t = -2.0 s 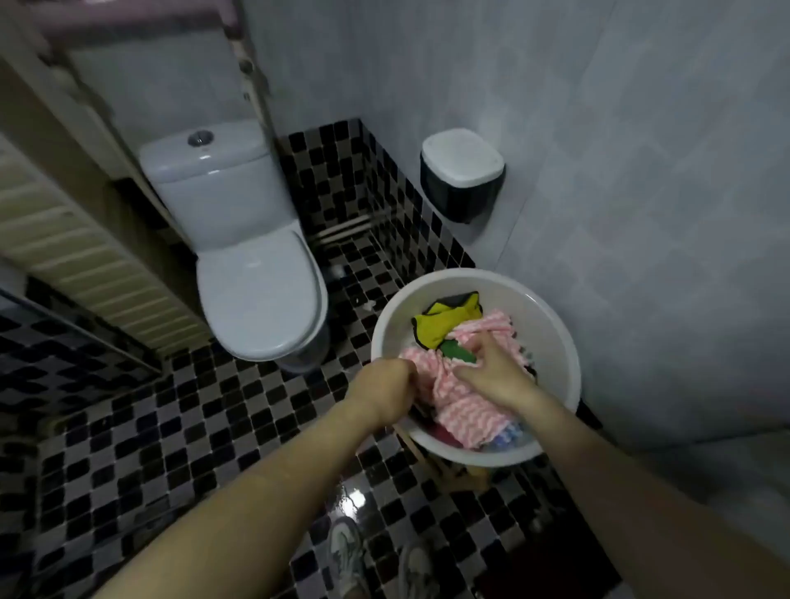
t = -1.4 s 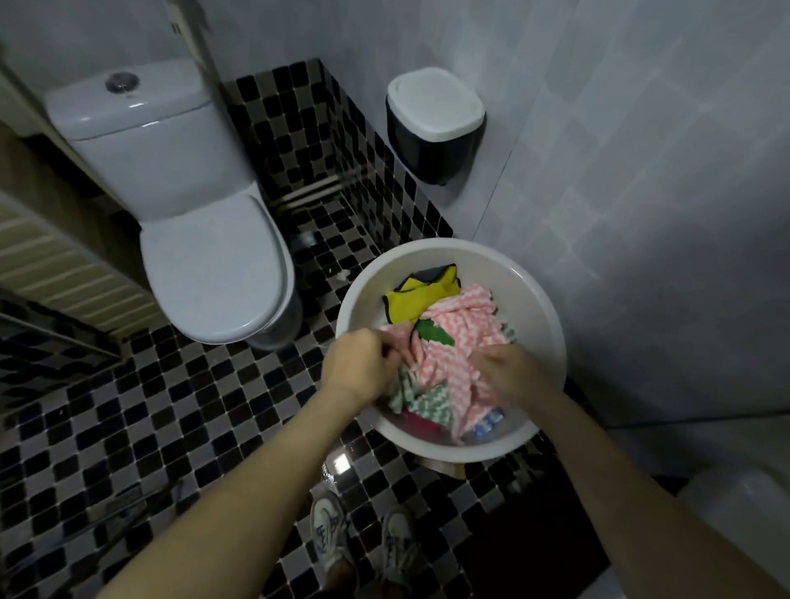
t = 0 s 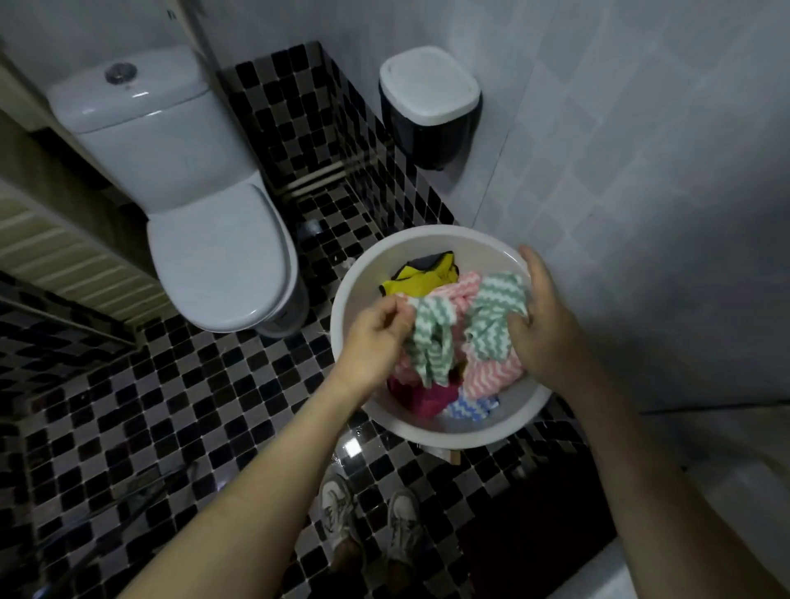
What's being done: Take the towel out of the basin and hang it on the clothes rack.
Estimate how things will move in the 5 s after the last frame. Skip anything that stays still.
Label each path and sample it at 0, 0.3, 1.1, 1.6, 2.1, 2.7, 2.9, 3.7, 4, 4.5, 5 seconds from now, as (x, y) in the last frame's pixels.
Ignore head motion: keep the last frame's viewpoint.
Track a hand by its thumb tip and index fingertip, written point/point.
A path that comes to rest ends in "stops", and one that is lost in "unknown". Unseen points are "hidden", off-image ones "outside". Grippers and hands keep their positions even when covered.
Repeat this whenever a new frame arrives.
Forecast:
green and white zigzag towel: (431, 338) (398, 343) outside hidden hidden outside outside outside outside outside outside
green and white zigzag towel: (496, 315) (443, 272) outside hidden hidden outside outside outside outside outside hidden
pink and white zigzag towel: (491, 373) (460, 371) outside outside outside outside outside outside outside outside hidden
left hand: (413, 310)/(417, 330) (372, 265)/(405, 273) outside unknown
right hand: (516, 309)/(508, 253) (411, 297)/(400, 290) outside unknown

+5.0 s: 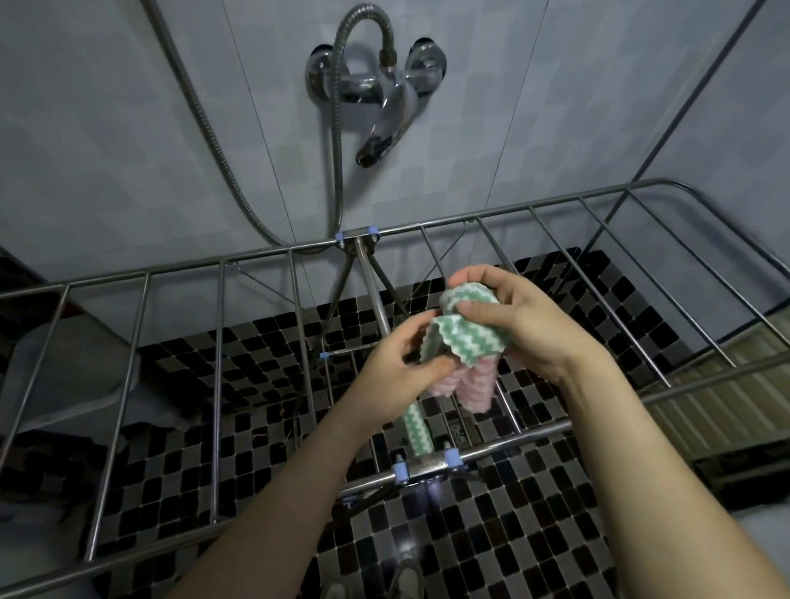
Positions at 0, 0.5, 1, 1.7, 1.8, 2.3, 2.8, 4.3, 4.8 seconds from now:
green and white zigzag towel: (467, 327) (337, 303) (206, 358) (261, 370) (285, 403) (297, 433) (304, 435) (303, 419) (303, 420)
pink and white zigzag towel: (470, 382) (371, 377) (314, 375) (344, 420) (356, 445) (370, 466) (346, 502) hidden (355, 500)
left hand: (460, 357)/(454, 311) (323, 268)/(329, 265) (288, 296)/(285, 305) (258, 402)/(271, 391) (267, 419)/(279, 415) (291, 480)/(321, 482) (279, 470)/(309, 484) (318, 352)/(308, 320) (320, 373)/(315, 349)
right hand: (450, 316)/(444, 291) (358, 265)/(339, 262) (279, 348)/(274, 331) (336, 385)/(322, 379) (351, 399)/(335, 400) (349, 432)/(354, 443) (323, 440)/(339, 466) (305, 464)/(341, 459) (302, 492)/(329, 474)

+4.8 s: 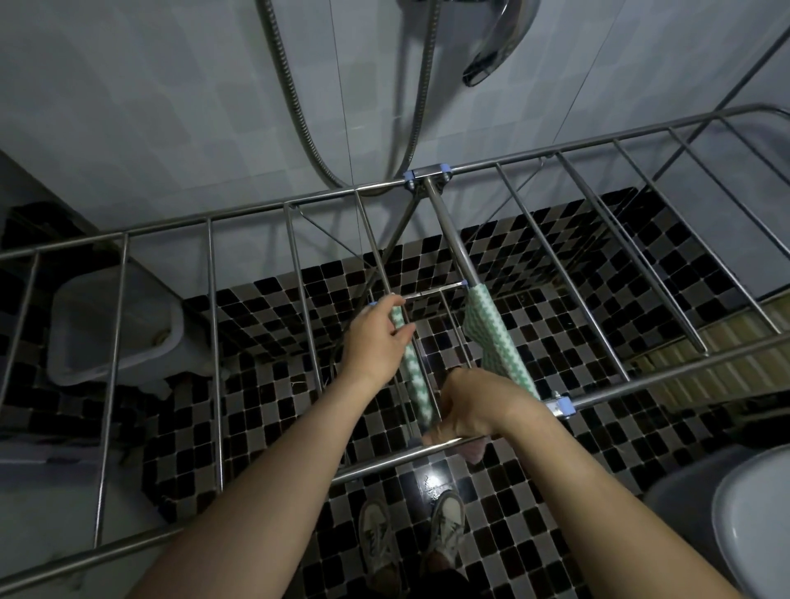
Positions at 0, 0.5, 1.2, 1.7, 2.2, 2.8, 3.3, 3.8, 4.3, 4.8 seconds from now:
pink and white zigzag towel: (472, 447) (455, 421) (477, 382) (434, 359) (341, 347) (328, 425) (322, 396) (318, 398) (323, 406) (322, 396)
left hand: (415, 323)/(406, 298) (421, 353)/(397, 310) (432, 385)/(420, 338) (418, 270)/(450, 294) (296, 340)/(304, 333) (283, 363)/(292, 373) (292, 334)/(295, 353) (286, 336)/(298, 340) (323, 353)/(300, 311) (325, 346)/(301, 310)
right hand: (419, 440)/(437, 422) (418, 412)/(425, 411) (464, 344)/(447, 329) (466, 294)/(464, 299) (393, 227)/(401, 268) (361, 330)/(365, 344) (346, 342)/(367, 338) (314, 409)/(326, 385) (312, 420)/(323, 391) (319, 449)/(338, 444)

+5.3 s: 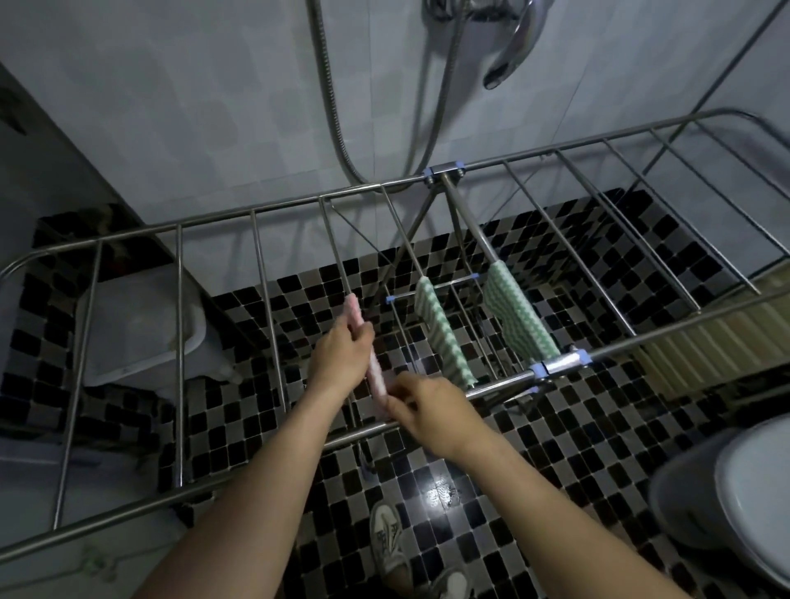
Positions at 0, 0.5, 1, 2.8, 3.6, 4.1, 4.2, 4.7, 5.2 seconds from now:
magenta and grey cloth: hidden hidden hidden outside outside outside outside outside (745, 273)
left hand: (366, 320)/(359, 319) (518, 388)/(536, 388) outside outside outside outside outside outside (739, 264)/(717, 267)
right hand: (378, 397)/(385, 396) (579, 446)/(562, 433) outside outside outside outside outside outside outside

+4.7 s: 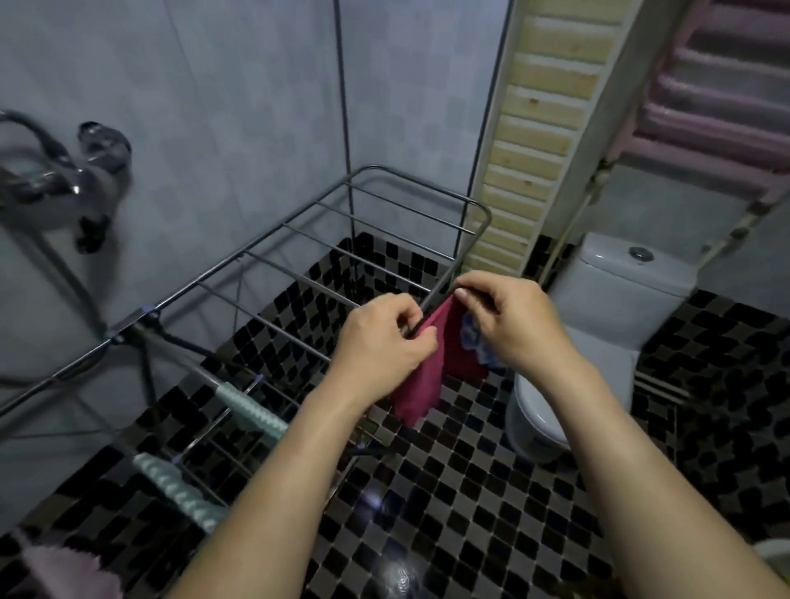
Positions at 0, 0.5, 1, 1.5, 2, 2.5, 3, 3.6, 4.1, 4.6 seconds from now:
magenta and grey cloth: (434, 358) (337, 322) (316, 369) (302, 364) (310, 360) (300, 353) (312, 352) (310, 355) (324, 364) (324, 351)
blue and white zigzag towel: (479, 340) (412, 293) (370, 332) (377, 355) (390, 347) (377, 362) (380, 364) (385, 381) (379, 389) (372, 330)
left hand: (433, 327)/(413, 334) (327, 325)/(328, 327) (271, 327)/(271, 331) (240, 323)/(246, 326) (241, 336)/(251, 328) (262, 334)/(257, 311) (308, 353)/(290, 346) (331, 366)/(312, 358) (312, 336)/(280, 318) (319, 299)/(335, 314)
right hand: (458, 288)/(450, 284) (360, 257)/(364, 266) (323, 318)/(336, 320) (337, 374)/(348, 370) (357, 357)/(362, 338) (334, 377)/(342, 367) (345, 370)/(354, 359) (352, 382)/(362, 375) (344, 380)/(351, 368) (358, 302)/(354, 308)

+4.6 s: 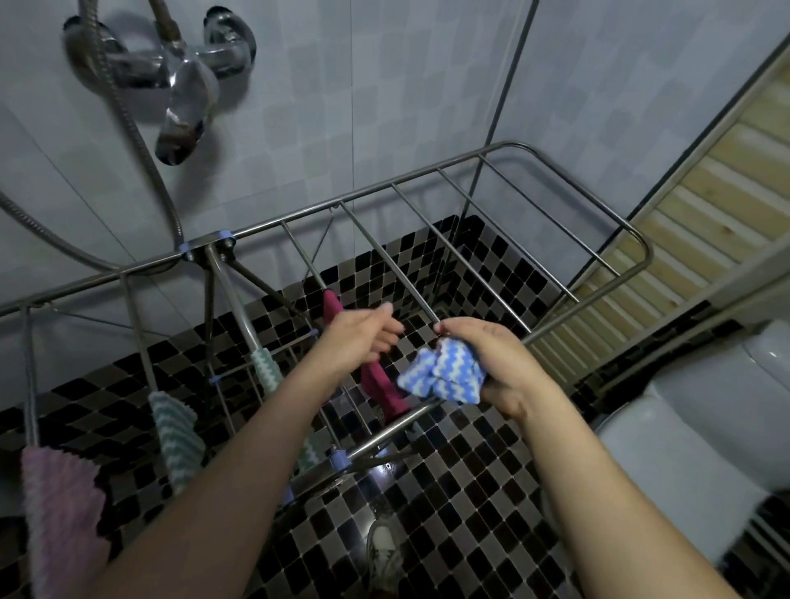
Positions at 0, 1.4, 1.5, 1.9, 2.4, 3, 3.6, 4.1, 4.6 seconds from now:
blue and white zigzag towel: (443, 372) (475, 284) (488, 287) (452, 345) (428, 329) (437, 327) (431, 323) stops
left hand: (394, 306)/(406, 328) (419, 227)/(432, 203) (430, 246)/(450, 230) (409, 324)/(408, 301) (407, 331)/(393, 290) (411, 283)/(408, 286) (398, 274)/(400, 272) (400, 279)/(401, 274) (405, 278)/(410, 275)
right hand: (439, 328)/(431, 335) (542, 279)/(531, 262) (572, 264)/(556, 254) (479, 290)/(475, 300) (436, 280)/(449, 265) (466, 354)/(468, 346) (463, 360)/(464, 359) (460, 345)/(463, 345) (464, 351)/(477, 360)

